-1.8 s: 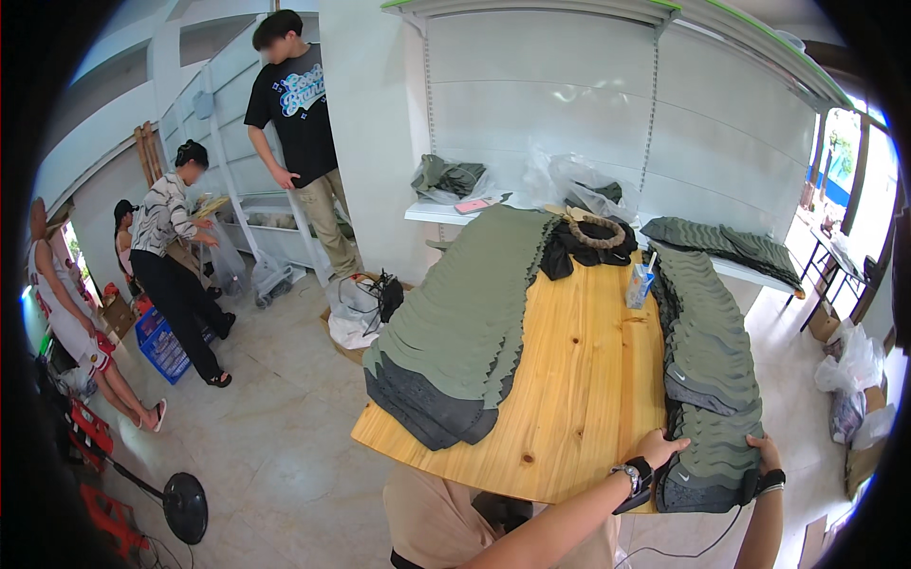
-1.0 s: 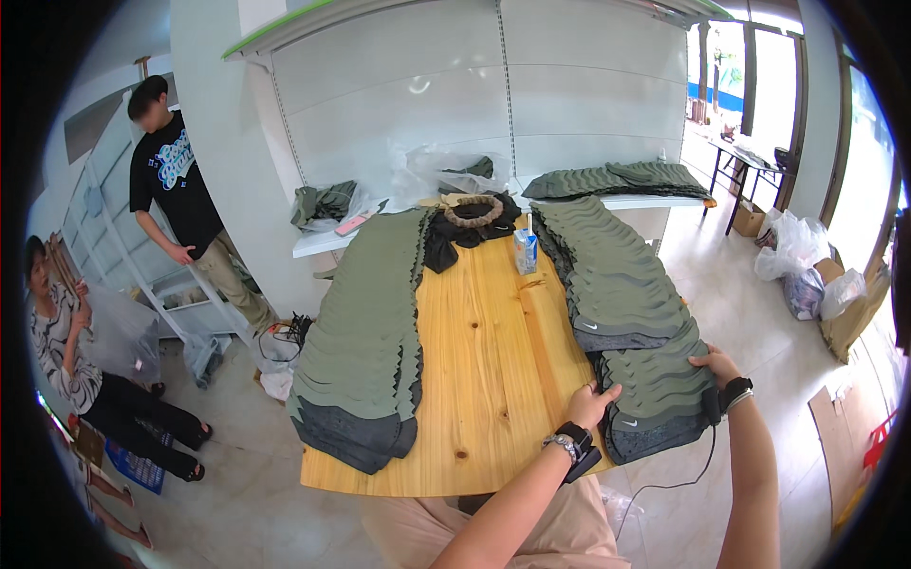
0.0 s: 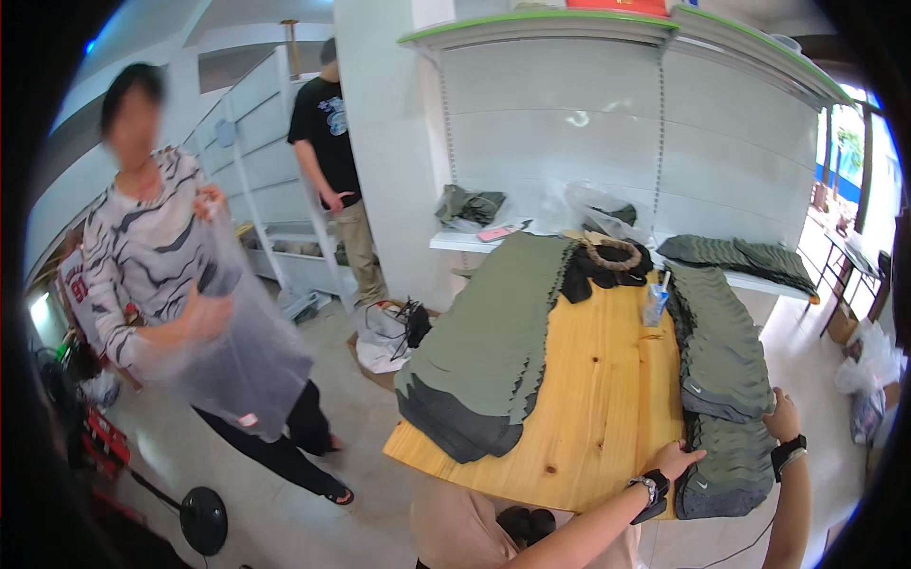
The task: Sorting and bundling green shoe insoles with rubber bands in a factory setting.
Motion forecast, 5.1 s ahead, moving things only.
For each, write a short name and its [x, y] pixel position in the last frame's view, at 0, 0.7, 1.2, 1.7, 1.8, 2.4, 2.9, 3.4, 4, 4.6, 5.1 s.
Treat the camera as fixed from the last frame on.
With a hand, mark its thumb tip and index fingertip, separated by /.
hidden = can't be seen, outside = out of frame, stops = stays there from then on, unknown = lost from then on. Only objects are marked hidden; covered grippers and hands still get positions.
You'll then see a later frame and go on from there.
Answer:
left hand: [705, 456]/[685, 451] [702, 457]/[686, 452] [706, 458]/[692, 453] [674, 482]/[665, 464] [651, 495]/[647, 475] [594, 499]/[594, 477] [566, 479]/[588, 467] [569, 468]/[592, 460] [610, 402]/[642, 420] [591, 502]/[598, 482] [603, 509]/[604, 485]
right hand: [768, 420]/[777, 394] [747, 448]/[739, 421] [709, 485]/[705, 456] [701, 500]/[707, 467] [699, 499]/[706, 466] [698, 503]/[704, 469] [642, 513]/[637, 475] [614, 503]/[631, 463] [775, 381]/[792, 341] [745, 403]/[749, 357] [603, 503]/[606, 482]

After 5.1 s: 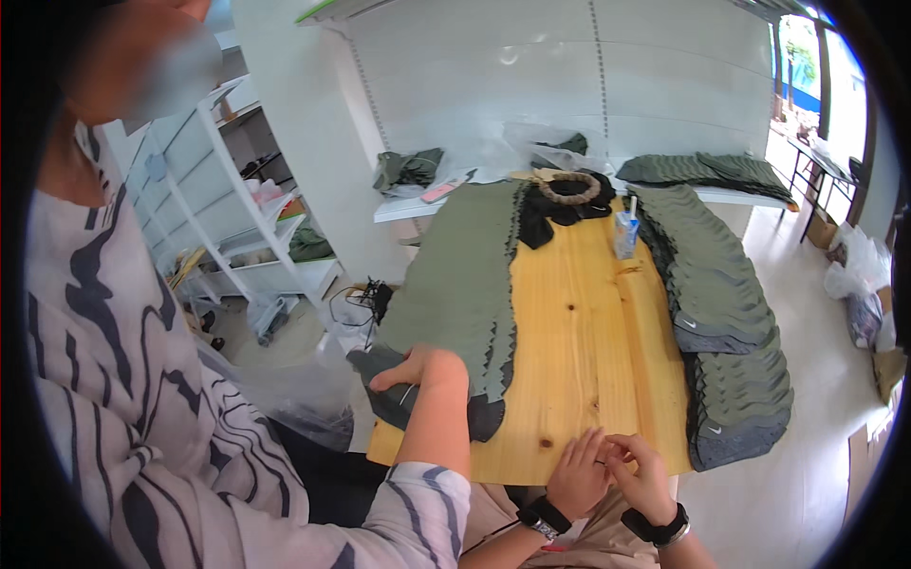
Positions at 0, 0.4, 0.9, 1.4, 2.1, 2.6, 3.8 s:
right hand: [612, 469]/[610, 445] [617, 450]/[616, 439] [620, 448]/[617, 439] [583, 468]/[576, 448] [492, 482]/[465, 439] [489, 482]/[465, 439] [634, 441]/[630, 425]

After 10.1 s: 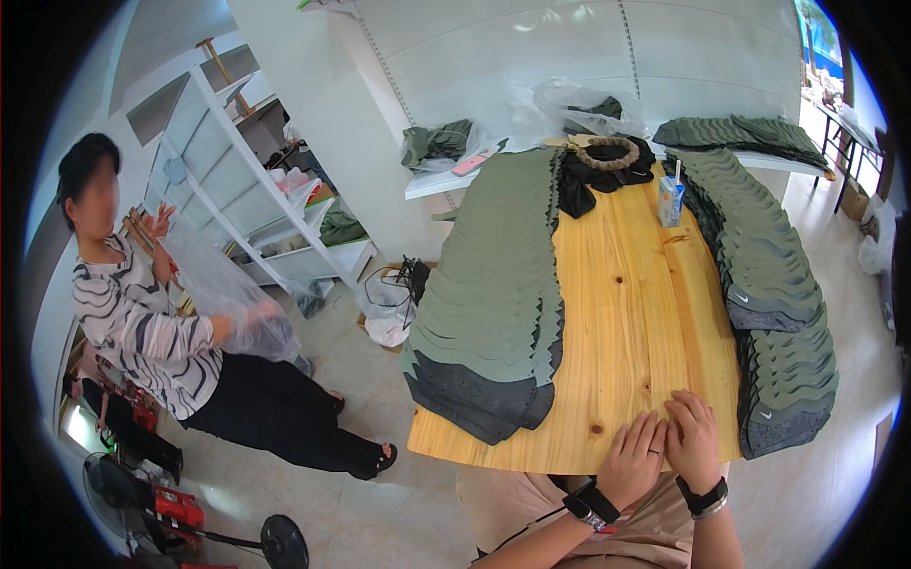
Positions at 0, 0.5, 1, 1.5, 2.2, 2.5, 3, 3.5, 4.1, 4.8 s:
bundle of dark gray shoe pieces with logos: hidden hidden hidden [658, 354] [658, 354] [658, 354] [658, 354] [634, 364] [627, 379] [623, 538]
right hand: [677, 428]/[675, 412] [678, 428]/[675, 413] [679, 427]/[675, 410] [674, 438]/[666, 378] [665, 390]/[662, 341] [694, 423]/[693, 394] [666, 446]/[673, 424] [632, 414]/[623, 355] [638, 399]/[620, 359] [639, 492]/[623, 477]

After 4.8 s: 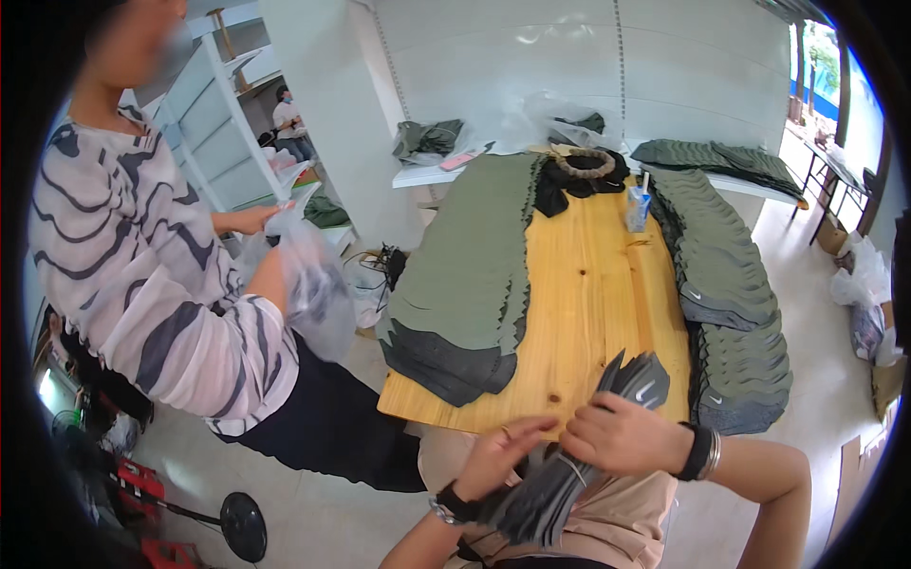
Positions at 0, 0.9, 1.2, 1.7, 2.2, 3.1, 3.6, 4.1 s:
bundle of dark gray shoe pieces with logos: [576, 455] [584, 460] [597, 422] [594, 352] [598, 331] [593, 364] [614, 339] [610, 338]
left hand: [533, 440]/[542, 423] [557, 496]/[552, 490] [505, 486]/[505, 486] [458, 465]/[462, 463] [465, 439]/[469, 441] [541, 424]/[546, 416] [536, 414]/[540, 401] [532, 418]/[537, 415]
right hand: [592, 457]/[576, 439] [595, 460]/[581, 452] [603, 436]/[588, 407] [605, 387]/[609, 348] [612, 363]/[619, 328] [599, 402]/[602, 363] [614, 369]/[614, 330] [587, 290]/[596, 262]

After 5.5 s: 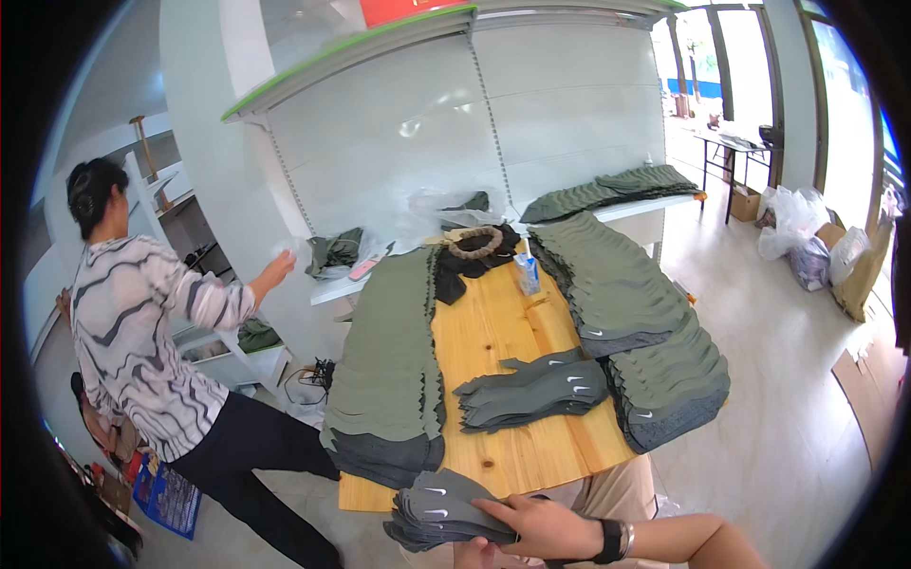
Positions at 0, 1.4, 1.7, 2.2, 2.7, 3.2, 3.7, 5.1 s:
bundle of dark gray shoe pieces with logos: [458, 515] [456, 493] [448, 496] [448, 495] [442, 487] [423, 492] [466, 462] [483, 432]
left hand: [480, 535]/[484, 506] [456, 509]/[486, 484] [467, 511]/[491, 489] [468, 513]/[491, 498] [445, 507]/[480, 500] [423, 502]/[458, 497] [450, 466]/[482, 458] [483, 444]/[507, 428]
right hand: [507, 548]/[487, 509] [687, 356]/[673, 335] [522, 516]/[515, 509] [504, 539]/[499, 529] [505, 541]/[503, 533] [521, 553]/[520, 548] [572, 547]/[570, 538] [602, 487]/[597, 479]

